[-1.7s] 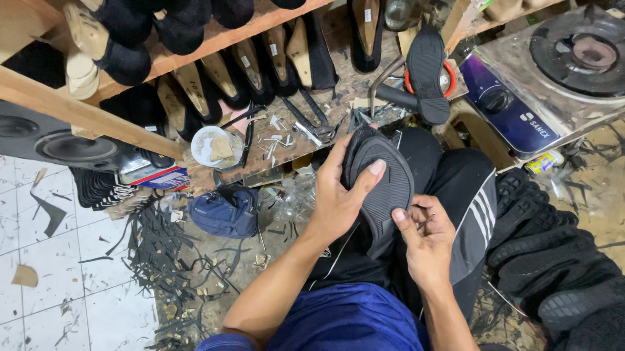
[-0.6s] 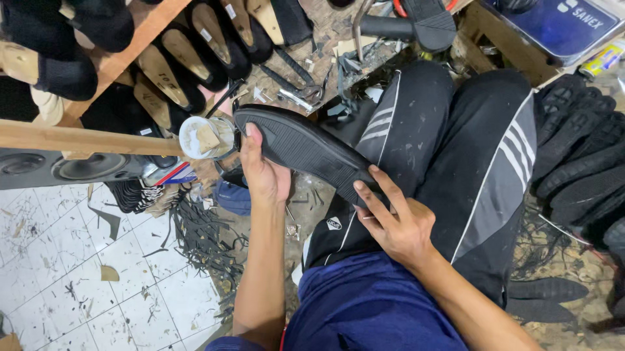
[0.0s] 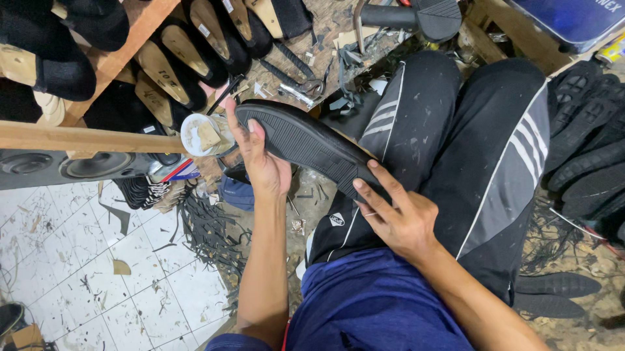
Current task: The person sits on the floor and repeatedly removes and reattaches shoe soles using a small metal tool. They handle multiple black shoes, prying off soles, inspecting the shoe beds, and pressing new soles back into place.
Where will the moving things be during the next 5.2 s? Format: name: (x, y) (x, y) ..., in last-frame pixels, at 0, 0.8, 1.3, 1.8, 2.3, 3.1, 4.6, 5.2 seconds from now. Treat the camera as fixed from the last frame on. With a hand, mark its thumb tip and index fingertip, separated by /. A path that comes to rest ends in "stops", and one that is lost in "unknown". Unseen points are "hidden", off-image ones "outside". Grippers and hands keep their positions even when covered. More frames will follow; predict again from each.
black rubber sole: (308, 148) (332, 127) (336, 125) (321, 130) (299, 147) (249, 209) (336, 157) (396, 124)
black shoe on wooden last: (314, 127) (322, 145) (326, 141) (317, 146) (315, 138) (275, 173) (322, 158) (365, 125)
small thin metal tool: (369, 214) hidden hidden hidden hidden hidden (416, 163) (428, 164)
left hand: (252, 123)/(228, 98) (290, 85)/(271, 68) (305, 75)/(283, 57) (295, 92)/(269, 78) (341, 173)/(310, 135) (308, 219)/(241, 125) (356, 229)/(319, 132) (408, 228)/(294, 118)
right hand: (361, 200)/(357, 179) (388, 186)/(395, 156) (382, 169)/(398, 155) (360, 173)/(369, 157) (351, 183)/(367, 163) (325, 226)/(335, 166) (385, 176)/(371, 175) (440, 152)/(396, 157)

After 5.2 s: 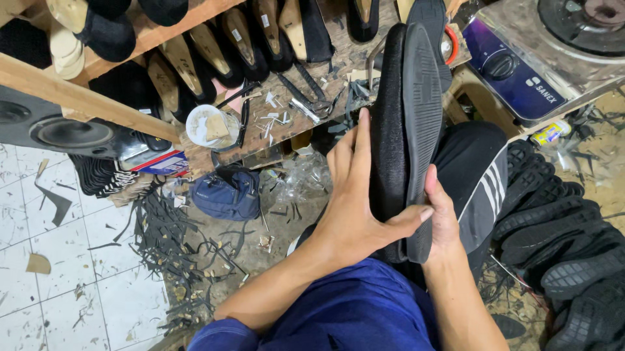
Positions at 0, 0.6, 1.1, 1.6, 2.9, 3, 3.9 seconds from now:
black rubber sole: (422, 137) (406, 150) (384, 139) (418, 158) (434, 177) (434, 177) (437, 166)
black shoe on wooden last: (391, 137) (370, 150) (356, 134) (341, 143) (363, 112) (349, 110) outside
left hand: (427, 212)/(357, 112) (395, 202)/(379, 118) (351, 142)/(353, 106) (288, 103)/(341, 102) (394, 181)/(344, 125) (366, 146)/(340, 107) outside
right hand: (435, 174)/(398, 173) (423, 181)/(400, 185) (376, 184)/(412, 145) (415, 191)/(428, 162) (374, 188)/(388, 152) (360, 193)/(370, 151) (469, 185)/(477, 174)

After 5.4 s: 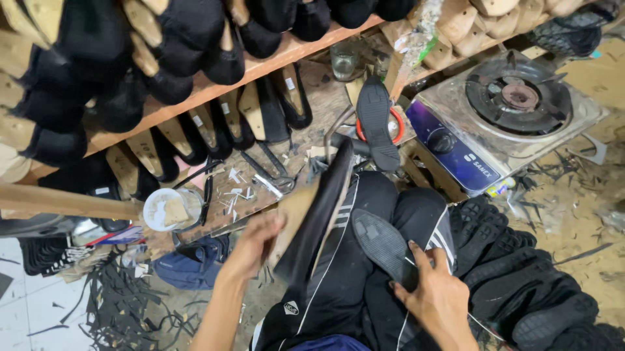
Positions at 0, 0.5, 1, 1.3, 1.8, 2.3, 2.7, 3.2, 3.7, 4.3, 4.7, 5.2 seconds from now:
black rubber sole: (386, 249) (455, 167) (506, 139) stops
black rubber sole: (377, 124) (377, 124) (377, 124) (375, 123) (402, 209) (331, 281) (395, 278) (308, 303) (308, 303) (308, 303) hidden hidden
black shoe on wooden last: (314, 216) (329, 272) (340, 272) (327, 263) (314, 234) (305, 241) (316, 210) (309, 219) (320, 103) (308, 83) (322, 78) (320, 82)
left hand: (278, 224)/(286, 217) (315, 297)/(316, 258) (339, 295)/(339, 251) (324, 264)/(310, 226) (312, 223)/(308, 193) (286, 251)/(314, 220) (278, 184)/(297, 172) (251, 173)/(303, 167) (293, 236)/(299, 223) (299, 207)/(303, 193) (356, 68)/(336, 34) (385, 38)/(381, 30)
right hand: (395, 287)/(416, 244) (457, 203)/(474, 188) (420, 123)/(424, 116) (369, 126)/(384, 120) (409, 233)/(408, 228) (356, 286)/(351, 283) (414, 283)/(413, 282) (369, 258)/(344, 249) (333, 106)/(334, 104) (323, 122)/(328, 104) (417, 229)/(417, 220) (421, 230)/(422, 221)

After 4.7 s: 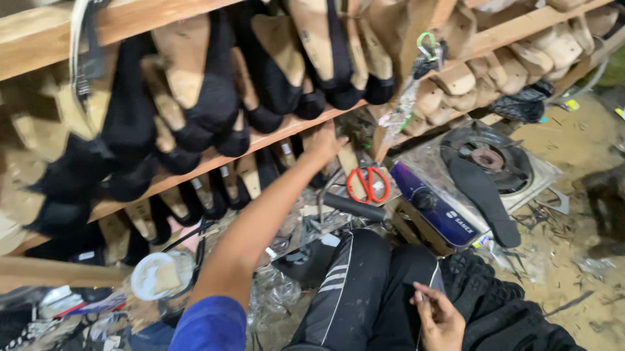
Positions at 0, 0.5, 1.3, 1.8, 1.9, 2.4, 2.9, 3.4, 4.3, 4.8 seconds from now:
black rubber sole: hidden hidden hidden (340, 347) (340, 338) (425, 345) outside outside outside outside
black shoe on wooden last: (197, 76) (197, 76) (197, 76) (197, 76) (197, 76) (194, 76) (312, 320) outside (308, 297) (308, 298)
small thin metal tool: hidden hidden hidden hidden hidden (453, 341) outside outside hidden hidden
left hand: (349, 139)/(330, 111) (372, 114)/(368, 107) (359, 279)/(356, 245) (323, 337)/(324, 317) (321, 318)/(321, 293) (174, 34)/(168, 46) (269, 331)/(281, 303) outside/(374, 325) (326, 332)/(322, 287) (327, 328)/(326, 294)
right hand: (417, 293)/(416, 283) (420, 292)/(420, 282) (417, 290)/(417, 281) (367, 331)/(363, 312) (360, 343)/(360, 320) (421, 335)/(425, 324) outside outside/(426, 345) outside/(342, 350) outside/(340, 342)

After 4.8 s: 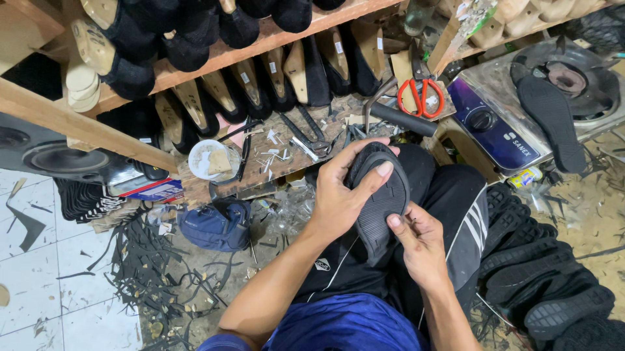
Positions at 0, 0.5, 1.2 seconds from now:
black rubber sole: (381, 207) (376, 205) (345, 174)
black shoe on wooden last: (361, 163) (357, 163) (330, 182)
left hand: (387, 167)/(387, 142) (382, 163)/(383, 144) (310, 122)/(306, 114)
right hand: (391, 216)/(384, 207) (384, 214)/(380, 216) (367, 230)/(393, 201)

